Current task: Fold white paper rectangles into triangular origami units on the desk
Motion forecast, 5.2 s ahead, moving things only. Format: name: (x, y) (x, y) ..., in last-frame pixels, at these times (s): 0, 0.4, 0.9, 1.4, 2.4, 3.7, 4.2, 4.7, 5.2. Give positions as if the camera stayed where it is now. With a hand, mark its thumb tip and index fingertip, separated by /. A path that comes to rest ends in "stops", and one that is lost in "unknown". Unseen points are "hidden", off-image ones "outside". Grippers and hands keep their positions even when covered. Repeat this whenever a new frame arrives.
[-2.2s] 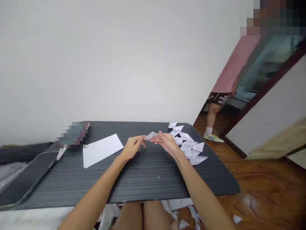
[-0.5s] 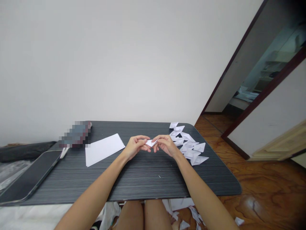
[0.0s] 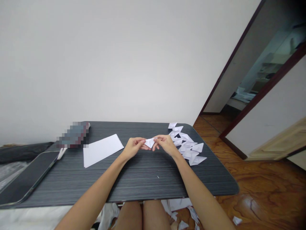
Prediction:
left hand: (147, 141)/(150, 141) (147, 143)/(150, 142) (148, 143)/(150, 147) (145, 138)/(145, 144) (149, 144)/(149, 139) (146, 140)/(143, 137) (151, 144)/(150, 148) (152, 144)/(151, 150) (149, 140)/(148, 150)
right hand: (154, 139)/(151, 142) (153, 140)/(150, 140) (149, 142)/(148, 144) (153, 139)/(148, 138) (148, 142)/(147, 137) (148, 142)/(149, 132) (151, 138)/(152, 139) (151, 137)/(151, 143) (148, 143)/(147, 143)

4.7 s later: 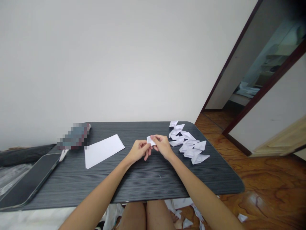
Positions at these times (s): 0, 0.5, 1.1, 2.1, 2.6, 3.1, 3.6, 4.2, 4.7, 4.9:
left hand: (153, 144)/(153, 150) (149, 140)/(149, 150) (146, 140)/(146, 147) (147, 143)/(149, 144) (144, 144)/(150, 135) (145, 142)/(146, 143) (147, 143)/(145, 142) (149, 145)/(150, 140) (149, 145)/(150, 137) (149, 145)/(150, 138)
right hand: (151, 136)/(151, 142) (149, 142)/(148, 142) (146, 147)/(149, 151) (151, 142)/(147, 143) (156, 137)/(152, 139) (154, 147)/(153, 144) (154, 142)/(157, 143) (151, 144)/(154, 145) (152, 145)/(148, 144) (152, 145)/(147, 144)

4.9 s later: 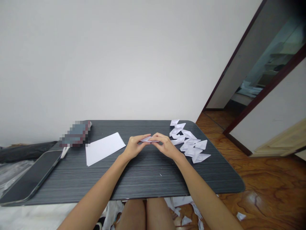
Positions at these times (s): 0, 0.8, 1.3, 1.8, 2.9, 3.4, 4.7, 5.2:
folded white paper boat: (148, 139) (151, 140) (150, 139) (152, 142) (170, 140) (175, 141) stops
white paper sheet: (104, 148) (104, 148) (104, 148) (104, 148) (104, 148) (105, 146) (103, 145) (143, 129)
left hand: (149, 144)/(151, 136) (150, 140)/(151, 137) (149, 142)/(150, 140) (147, 139)/(147, 147) (122, 149)/(124, 139) (115, 144)/(107, 136) (111, 134)/(112, 134) (137, 122)/(138, 125)
right hand: (153, 143)/(148, 142) (153, 139)/(152, 141) (154, 139)/(153, 140) (155, 140)/(153, 145) (179, 139)/(170, 131) (158, 140)/(150, 135) (147, 143)/(142, 140) (151, 129)/(150, 130)

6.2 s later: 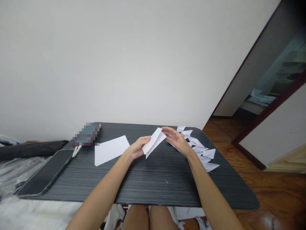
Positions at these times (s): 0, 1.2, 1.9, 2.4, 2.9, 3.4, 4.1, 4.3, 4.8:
white paper sheet: (154, 142) (159, 151) (158, 147) (157, 145) (152, 143) (151, 140) (158, 143) (158, 141) (160, 142)
left hand: (152, 138)/(157, 138) (155, 139)/(156, 138) (153, 136)/(153, 136) (150, 134)/(150, 134) (145, 132)/(145, 132) (141, 131)/(142, 131) (151, 139)/(154, 139) (151, 137)/(152, 137) (152, 137)/(152, 136)
right hand: (166, 138)/(162, 128) (161, 141)/(161, 142) (163, 136)/(160, 137) (161, 138)/(159, 139) (157, 147)/(156, 148) (159, 144)/(155, 144) (161, 137)/(160, 135) (162, 139)/(160, 134) (162, 140)/(159, 136)

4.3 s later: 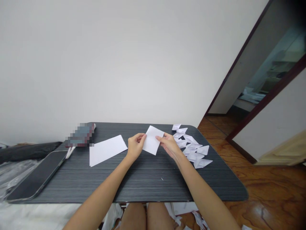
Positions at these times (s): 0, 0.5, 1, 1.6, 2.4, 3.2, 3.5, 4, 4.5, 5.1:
white paper sheet: (153, 140) (155, 141) (155, 142) (156, 139) (155, 140) (157, 150) (155, 147) (148, 152) (152, 144) (156, 145)
left hand: (146, 136)/(147, 136) (147, 136)/(147, 135) (146, 137)/(147, 137) (150, 137)/(152, 142) (151, 140)/(152, 142) (155, 148)/(153, 151) (151, 144)/(150, 147) (151, 143)/(149, 149) (145, 135)/(149, 135) (150, 141)/(152, 140)
right hand: (157, 137)/(155, 133) (157, 138)/(154, 135) (157, 140)/(157, 141) (161, 140)/(158, 141) (163, 141)/(161, 142) (154, 140)/(154, 144) (155, 141)/(156, 144) (152, 146)/(153, 150) (157, 140)/(158, 145) (158, 138)/(158, 144)

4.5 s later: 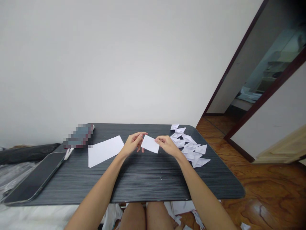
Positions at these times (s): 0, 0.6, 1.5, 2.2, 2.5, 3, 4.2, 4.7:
white paper sheet: (151, 144) (154, 145) (154, 139) (154, 144) (154, 144) (153, 143) (154, 146) (155, 148)
left hand: (144, 135)/(148, 136) (148, 142)/(150, 140) (149, 140)/(149, 138) (149, 141)/(150, 141) (149, 141)/(150, 140) (151, 142)/(152, 136) (147, 136)/(148, 147) (149, 142)/(149, 149)
right hand: (155, 140)/(156, 146) (156, 138)/(156, 144) (154, 138)/(154, 139) (153, 139)/(157, 138) (154, 141)/(158, 128) (153, 143)/(154, 129) (154, 143)/(149, 140) (156, 146)/(150, 145)

